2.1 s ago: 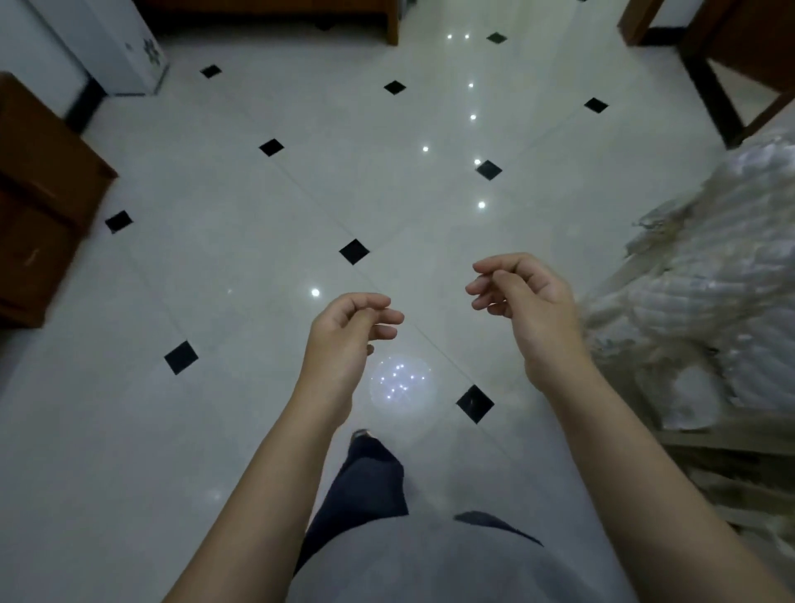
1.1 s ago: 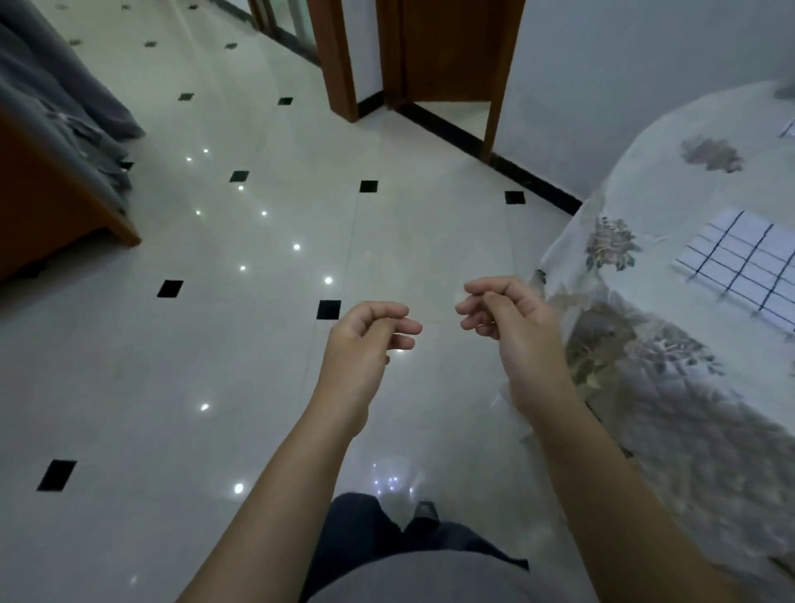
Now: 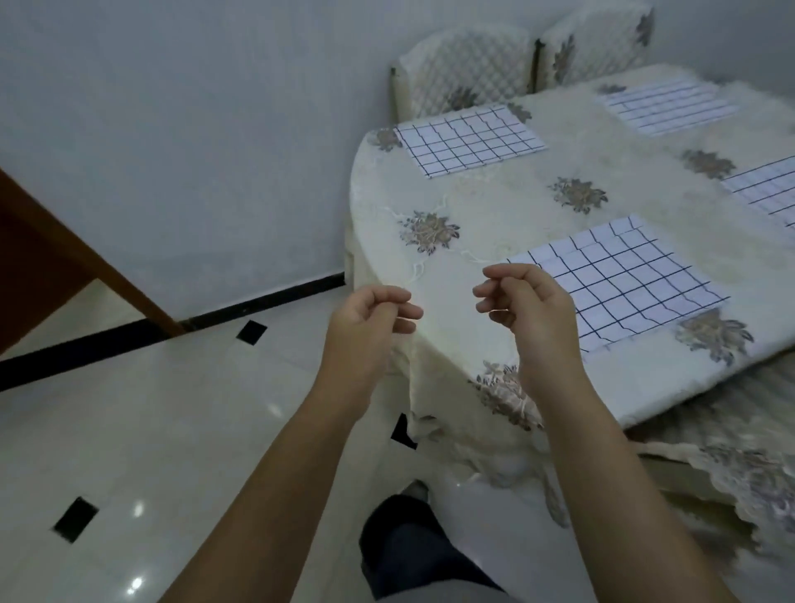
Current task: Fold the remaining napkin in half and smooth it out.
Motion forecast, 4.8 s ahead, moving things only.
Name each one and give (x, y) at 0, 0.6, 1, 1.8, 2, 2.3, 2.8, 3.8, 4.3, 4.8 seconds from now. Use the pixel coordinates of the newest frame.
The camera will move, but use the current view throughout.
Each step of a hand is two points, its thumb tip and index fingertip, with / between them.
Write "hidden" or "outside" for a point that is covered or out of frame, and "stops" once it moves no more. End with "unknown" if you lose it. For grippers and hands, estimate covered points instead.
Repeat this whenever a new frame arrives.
white napkin with black grid: (615, 283) (615, 283) (615, 283) (615, 283) (615, 283) (600, 284) (594, 278) stops
left hand: (390, 303)/(411, 295) (492, 199)/(510, 192) (506, 169)/(518, 165) (545, 235)/(544, 235) (542, 242)/(529, 242) (543, 251)/(534, 256) (525, 245)/(524, 240) (540, 242)/(537, 234) (528, 238)/(539, 233) (540, 246)/(540, 236)
right hand: (503, 285)/(484, 273) (571, 217)/(557, 195) (586, 211)/(580, 186) (639, 299)/(630, 297) (628, 323)/(631, 331) (624, 337)/(628, 355) (621, 341)/(609, 341) (618, 331)/(628, 346) (618, 337)/(607, 341) (617, 333)/(615, 341)

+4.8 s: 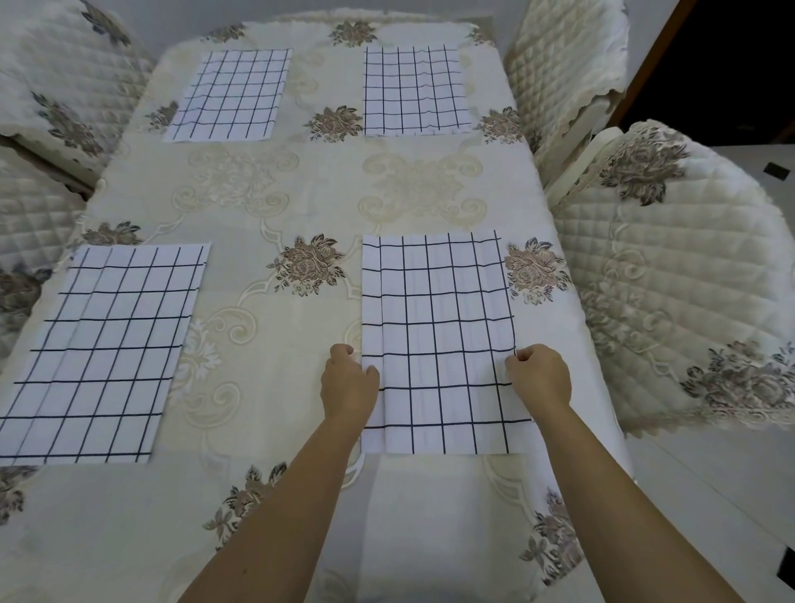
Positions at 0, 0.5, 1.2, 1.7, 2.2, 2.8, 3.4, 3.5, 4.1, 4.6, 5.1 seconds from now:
left hand: (369, 364)/(350, 349) (360, 364)/(351, 352) (359, 366)/(351, 346) (360, 372)/(370, 343) (380, 367)/(378, 344) (402, 374)/(381, 331) (402, 376)/(380, 331) (403, 377)/(380, 330) (400, 378)/(380, 336) (395, 371)/(379, 329) (333, 375)/(328, 346)
right hand: (516, 358)/(514, 358) (519, 361)/(513, 373) (521, 359)/(517, 363) (510, 376)/(517, 345) (385, 357)/(382, 350) (362, 292)/(368, 260) (405, 272)/(409, 242) (429, 271)/(433, 242) (398, 341)/(401, 315) (452, 345)/(456, 316) (382, 343)/(381, 322)

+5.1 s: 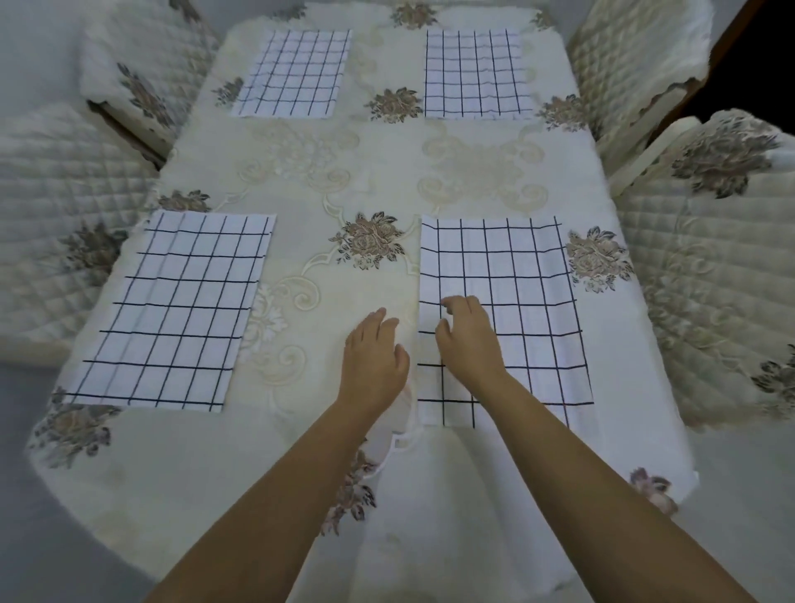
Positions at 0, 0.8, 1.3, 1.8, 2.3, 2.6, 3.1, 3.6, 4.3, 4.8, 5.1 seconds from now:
white napkin with black grid: (183, 306) (183, 306) (187, 307) (220, 312) stops
left hand: (398, 344)/(393, 317) (192, 335)/(198, 318) (206, 337)/(220, 323) (259, 366)/(266, 328) (275, 384)/(283, 329) (267, 419)/(279, 328) (269, 426)/(285, 334) (269, 422)/(281, 329) (266, 423)/(283, 334) (238, 317)/(259, 314) (233, 312)/(243, 310)
right hand: (448, 317)/(446, 297) (233, 325)/(226, 330) (234, 332)/(228, 335) (278, 336)/(273, 343) (289, 337)/(288, 350) (286, 335)/(275, 349) (294, 335)/(286, 347) (292, 327)/(292, 335) (291, 331)/(297, 336) (257, 356)/(250, 336) (248, 338)/(251, 315)

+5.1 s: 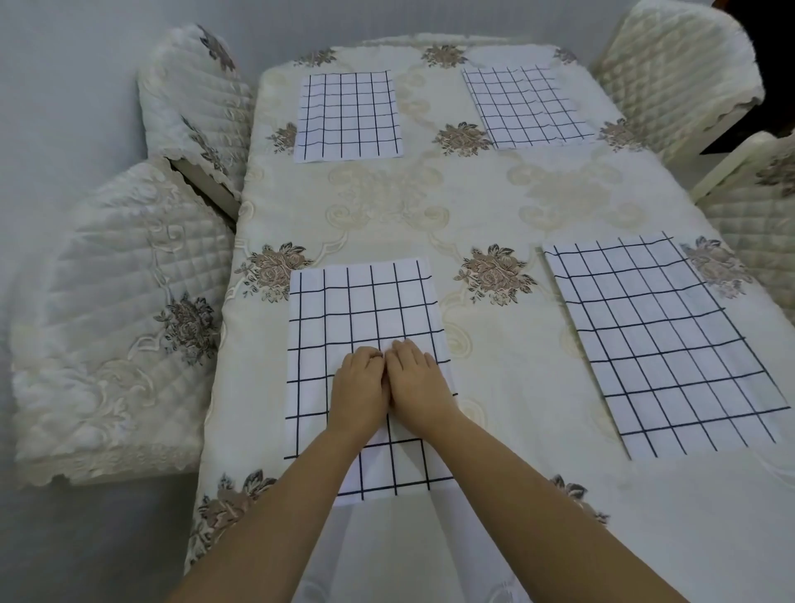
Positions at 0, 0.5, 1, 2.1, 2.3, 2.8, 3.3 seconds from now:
left hand: (382, 371)/(385, 367) (374, 371)/(365, 346) (323, 349)/(309, 335) (324, 298)/(306, 273) (315, 299)/(295, 279) (359, 363)/(350, 339) (365, 403)/(356, 379)
right hand: (396, 398)/(393, 372) (396, 373)/(404, 344) (419, 348)/(433, 320) (401, 286)/(407, 257) (406, 286)/(414, 261) (390, 355)/(394, 332) (397, 386)/(400, 357)

